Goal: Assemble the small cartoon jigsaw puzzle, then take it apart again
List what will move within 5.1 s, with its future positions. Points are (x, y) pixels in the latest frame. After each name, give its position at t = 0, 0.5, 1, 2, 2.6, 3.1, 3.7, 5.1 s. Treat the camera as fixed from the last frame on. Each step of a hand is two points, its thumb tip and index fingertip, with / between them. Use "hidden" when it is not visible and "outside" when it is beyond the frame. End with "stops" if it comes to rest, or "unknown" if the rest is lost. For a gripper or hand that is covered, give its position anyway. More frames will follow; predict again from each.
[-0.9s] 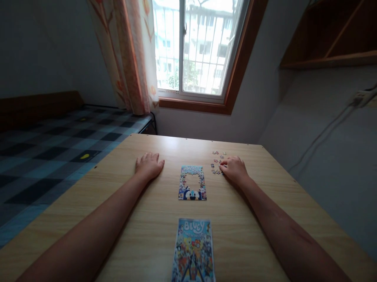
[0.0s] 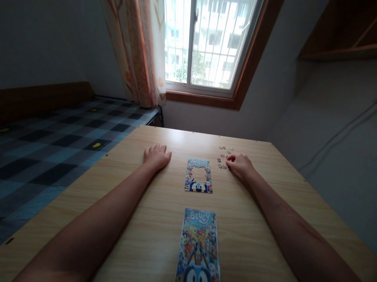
small jigsaw piece: (227, 159) (220, 157) (204, 164) (198, 178) (198, 179) stops
left hand: (170, 152)/(165, 147) (173, 150)/(173, 147) (201, 167)/(203, 167) (196, 179)/(194, 181) (197, 180)/(197, 181) (196, 180)/(195, 180) (198, 180)/(194, 178) (190, 159)/(186, 163)
right hand: (228, 162)/(228, 162) (221, 159)/(219, 158) (205, 169)/(204, 164) (201, 180)/(200, 179) (202, 181)/(199, 181) (200, 181)/(199, 181) (230, 154)/(227, 153) (233, 162)/(236, 162)

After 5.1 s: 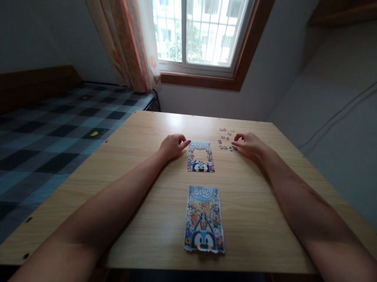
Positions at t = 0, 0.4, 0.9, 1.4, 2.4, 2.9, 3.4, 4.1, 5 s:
small dark jigsaw piece: (233, 143) (215, 147) (204, 160) stops
left hand: (190, 142)/(185, 146) (193, 148)/(187, 151) (196, 155)/(190, 150) (197, 156)/(191, 151) (199, 161)/(191, 155) (192, 146)/(189, 136) (193, 148)/(188, 136) (182, 140)/(176, 133) (182, 141)/(176, 135)
right hand: (233, 143)/(235, 143) (216, 147)/(217, 146) (205, 162)/(204, 158) (205, 161)/(203, 158) (205, 162)/(205, 165) (207, 153)/(203, 143) (206, 152)/(202, 142) (244, 130)/(239, 123) (235, 140)/(231, 138)

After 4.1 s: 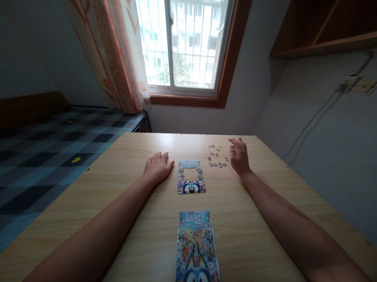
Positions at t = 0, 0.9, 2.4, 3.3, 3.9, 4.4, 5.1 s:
small blue jigsaw piece: (220, 165) (220, 165) (220, 164) (215, 155) (201, 166) (197, 169) (195, 169)
left hand: (173, 161)/(167, 154) (173, 162)/(167, 155) (173, 162)/(168, 156) (173, 162)/(168, 157) (185, 164)/(186, 160) (196, 173)/(197, 171) (194, 171)/(194, 173)
right hand: (231, 147)/(227, 140) (225, 156)/(221, 154) (219, 164)/(219, 165) (216, 152)/(217, 153) (200, 165)/(200, 160) (196, 171)/(202, 169) (196, 170)/(199, 168)

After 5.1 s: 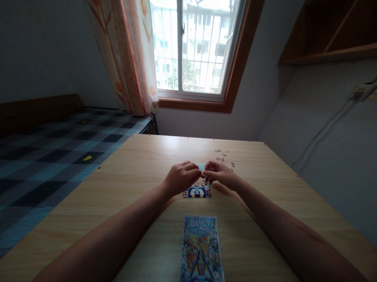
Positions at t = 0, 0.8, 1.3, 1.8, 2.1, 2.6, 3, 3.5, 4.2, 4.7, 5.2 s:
small blue jigsaw piece: (202, 173) (202, 177) (201, 183) (197, 184) (195, 184) (194, 184) stops
left hand: (201, 175)/(201, 176) (199, 177)/(197, 179) (199, 183)/(197, 181) (198, 185)/(194, 183) (198, 184)/(194, 183) (198, 183)/(193, 183) (185, 161)/(182, 168) stops
right hand: (203, 173)/(206, 172) (204, 180)/(204, 179) (207, 183)/(203, 185) (205, 184)/(202, 188) (208, 183)/(203, 187) (234, 157)/(228, 153) (236, 163)/(232, 162) (236, 162)/(233, 161) (238, 162)/(234, 158) (236, 162)/(233, 161) (236, 163)/(235, 163)

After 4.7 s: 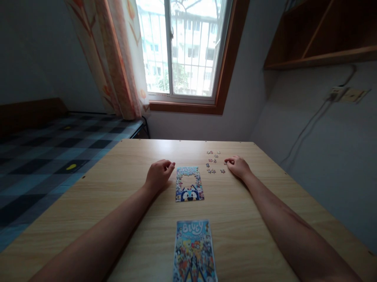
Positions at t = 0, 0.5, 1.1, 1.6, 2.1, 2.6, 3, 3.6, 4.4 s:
small multicolored jigsaw piece: (226, 162) (225, 163) (219, 161) (196, 175) (193, 179) (192, 177) (191, 172) (190, 173) (190, 178)
left hand: (174, 164)/(172, 171) (175, 164)/(172, 172) (176, 166)/(173, 174) (182, 172)/(180, 178) (192, 183)/(195, 179) (190, 179)/(195, 177) (188, 175)/(190, 172) (189, 175)/(190, 174) (185, 174)/(186, 173)
right hand: (228, 163)/(225, 162) (228, 164)/(227, 164) (220, 158)/(217, 156) (197, 178)/(193, 166) (195, 183)/(194, 157) (194, 179)/(193, 161) (195, 175)/(192, 170) (191, 177)/(192, 174) (193, 183)/(189, 183)

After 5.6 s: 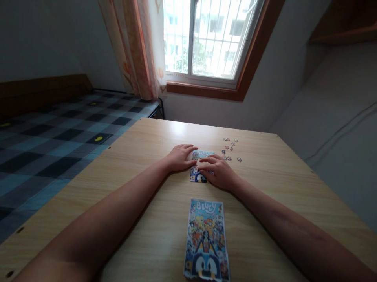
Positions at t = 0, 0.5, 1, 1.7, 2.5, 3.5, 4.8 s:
small colorful jigsaw piece: (239, 160) (239, 160) (239, 160) (239, 160) (239, 160) (240, 158) (203, 164)
left hand: (196, 162)/(198, 149) (199, 165)/(198, 149) (202, 164)/(200, 149) (184, 147)/(177, 140) (179, 141)/(172, 135) (181, 142)/(175, 137) (199, 165)/(202, 144)
right hand: (202, 170)/(196, 170) (234, 145)/(229, 138) (250, 148)/(255, 139) (246, 148)/(248, 144) (244, 145)/(245, 141) (241, 161)/(238, 158) (204, 168)/(202, 167)

